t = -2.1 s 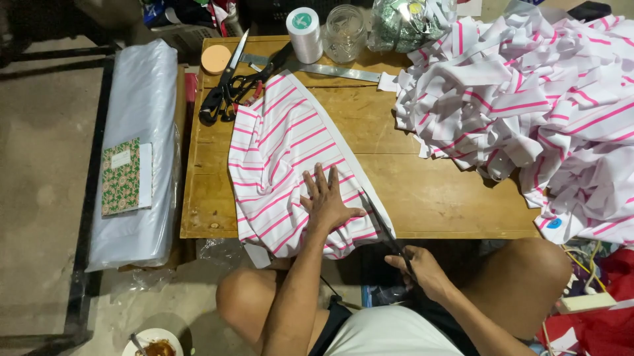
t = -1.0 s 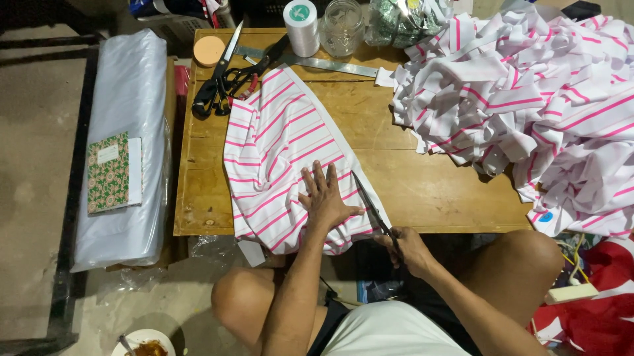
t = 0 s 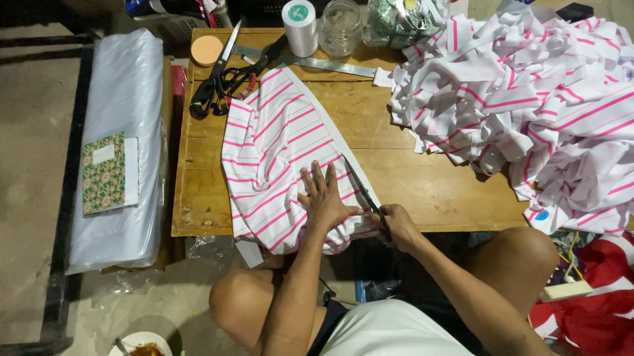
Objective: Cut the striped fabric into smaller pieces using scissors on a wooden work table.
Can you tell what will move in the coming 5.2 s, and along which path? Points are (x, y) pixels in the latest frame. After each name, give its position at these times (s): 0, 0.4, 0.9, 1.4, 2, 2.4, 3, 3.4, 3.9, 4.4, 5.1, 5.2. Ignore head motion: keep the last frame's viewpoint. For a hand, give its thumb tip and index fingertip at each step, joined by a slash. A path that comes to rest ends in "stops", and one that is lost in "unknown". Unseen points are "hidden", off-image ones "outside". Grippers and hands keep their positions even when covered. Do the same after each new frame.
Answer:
black tailor scissors: (369, 200) (362, 188) (356, 178) (351, 167) (345, 158) (342, 153) (351, 166) (371, 191) (372, 190) (365, 181) (358, 172) (357, 173)
pink-striped white fabric piece: (290, 165) (291, 166) (291, 167) (291, 166) (291, 167) (291, 168) (294, 170) (300, 180) stops
left hand: (361, 212)/(330, 165) (356, 212)/(330, 166) (347, 213)/(331, 166) (346, 214)/(331, 167) (353, 214)/(331, 167) (354, 214)/(331, 167) (367, 226)/(344, 192) (342, 172)/(327, 155) (346, 181)/(320, 145) stops
right hand: (365, 214)/(376, 223) (353, 202)/(365, 212) (349, 194)/(360, 204) (343, 179)/(354, 192) (338, 167)/(353, 178) (334, 164)/(349, 175) (345, 177)/(353, 185) (366, 208)/(380, 216) (369, 207)/(382, 216) (362, 200)/(374, 208) (356, 191)/(368, 198) (357, 191)/(367, 199)

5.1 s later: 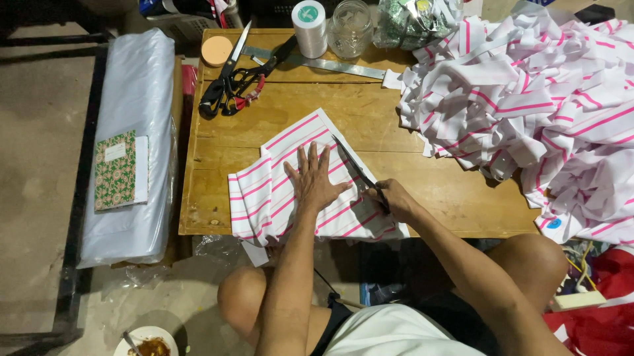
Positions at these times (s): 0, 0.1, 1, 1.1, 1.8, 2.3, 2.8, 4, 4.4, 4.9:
black tailor scissors: (364, 175) (362, 176) (350, 164) (350, 160) (345, 151) (343, 149) (353, 134) (428, 157) stops
white fabric strip: hidden hidden hidden hidden hidden hidden (364, 176) (375, 172) (361, 142) (360, 147)
right hand: (362, 194)/(373, 201) (362, 194)/(373, 202) (348, 174)/(362, 186) (347, 170)/(360, 182) (345, 168)/(352, 176) (337, 161)/(352, 170) (348, 151)/(361, 163) (385, 151)/(382, 142) (380, 182)/(377, 178) (374, 175)/(370, 165)

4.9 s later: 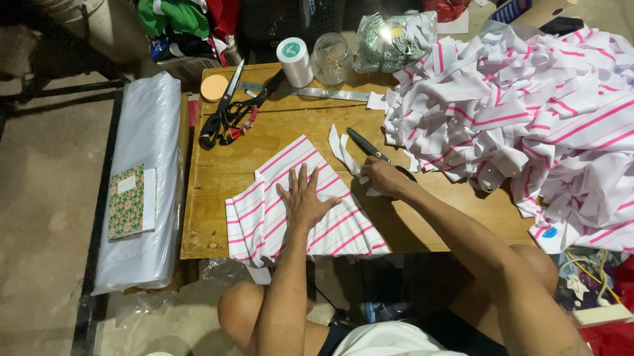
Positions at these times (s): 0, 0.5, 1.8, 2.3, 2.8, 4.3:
black tailor scissors: (378, 156) (378, 156) (378, 156) (378, 156) (378, 156) (394, 171)
pink-striped white fabric piece: (298, 206) (298, 206) (311, 202) (290, 206) (274, 196) (263, 199)
white fabric strip: (352, 161) (494, 52) hidden hidden hidden hidden
left hand: (340, 201)/(317, 170) (339, 197)/(315, 167) (344, 276)/(368, 245) (298, 191)/(285, 168) (306, 226)/(317, 180) (322, 221)/(323, 218)
right hand: (367, 187)/(362, 177) (469, 77)/(489, 49) (386, 204)/(377, 188) (374, 246)/(367, 229) (383, 218)/(379, 204) (388, 214)/(387, 206)

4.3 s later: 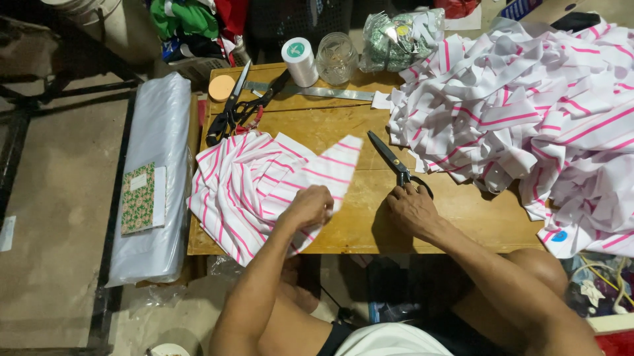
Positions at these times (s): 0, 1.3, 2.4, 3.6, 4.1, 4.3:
black tailor scissors: (399, 167) (400, 174) (400, 174) (401, 177) (391, 181) (393, 190)
pink-striped white fabric piece: (269, 195) (289, 202) (283, 188) (280, 189) (275, 184) (276, 182)
left hand: (328, 217)/(328, 214) (310, 168)/(299, 148) (312, 187)/(289, 147) (342, 183)/(325, 156) (364, 214)/(346, 187) (364, 212)/(346, 186)
right hand: (394, 211)/(393, 203) (375, 241)/(373, 231) (364, 261)/(352, 230) (412, 209)/(418, 199) (398, 207)/(407, 200) (400, 210)/(404, 206)

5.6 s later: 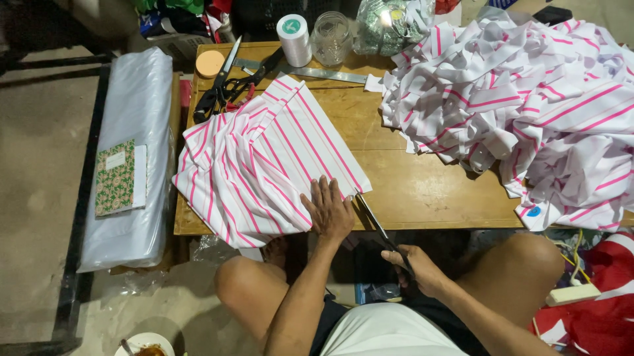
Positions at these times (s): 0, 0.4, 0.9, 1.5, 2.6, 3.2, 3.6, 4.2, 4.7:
black tailor scissors: (384, 234) (388, 239) (381, 230) (376, 229) (368, 212) (362, 200) (361, 197) (359, 197) (355, 192)
left hand: (349, 198)/(334, 179) (349, 201)/(348, 204) (352, 200)/(348, 201) (351, 201)/(348, 201) (353, 202)/(349, 204) (355, 203)/(350, 204) (355, 204)/(351, 206) (349, 201)/(320, 175) (351, 202)/(320, 177)
right hand: (381, 253)/(396, 262) (382, 257)/(399, 267) (372, 243)/(383, 254) (374, 248)/(386, 256) (365, 228)/(375, 236) (359, 215)/(367, 224) (357, 212)/(366, 220) (356, 211)/(364, 220) (354, 206)/(360, 214)

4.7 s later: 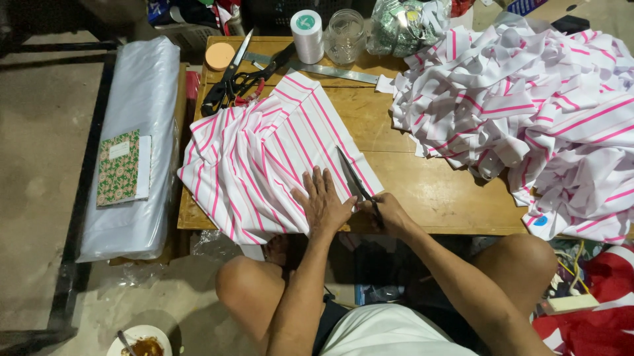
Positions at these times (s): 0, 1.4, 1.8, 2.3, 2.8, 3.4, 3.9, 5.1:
black tailor scissors: (362, 188) (349, 160) (345, 156) (343, 148) (341, 148) (382, 198) (392, 200) (391, 199)
pink-striped white fabric piece: (275, 161) (271, 161) (270, 161) (271, 162) (272, 161) (286, 170) (296, 166) (294, 164)
left hand: (357, 198)/(326, 171) (344, 210)/(328, 171) (346, 207)/(327, 172) (352, 206)/(329, 177) (352, 206)/(329, 176) (347, 161)/(339, 148) (346, 152)/(332, 118) (347, 157)/(323, 132)
right hand: (358, 202)/(364, 210) (341, 176)/(350, 184) (337, 169)/(348, 181) (333, 160)/(343, 170) (335, 163)/(342, 170) (380, 214)/(386, 221) (390, 219)/(398, 224) (389, 219)/(397, 225)

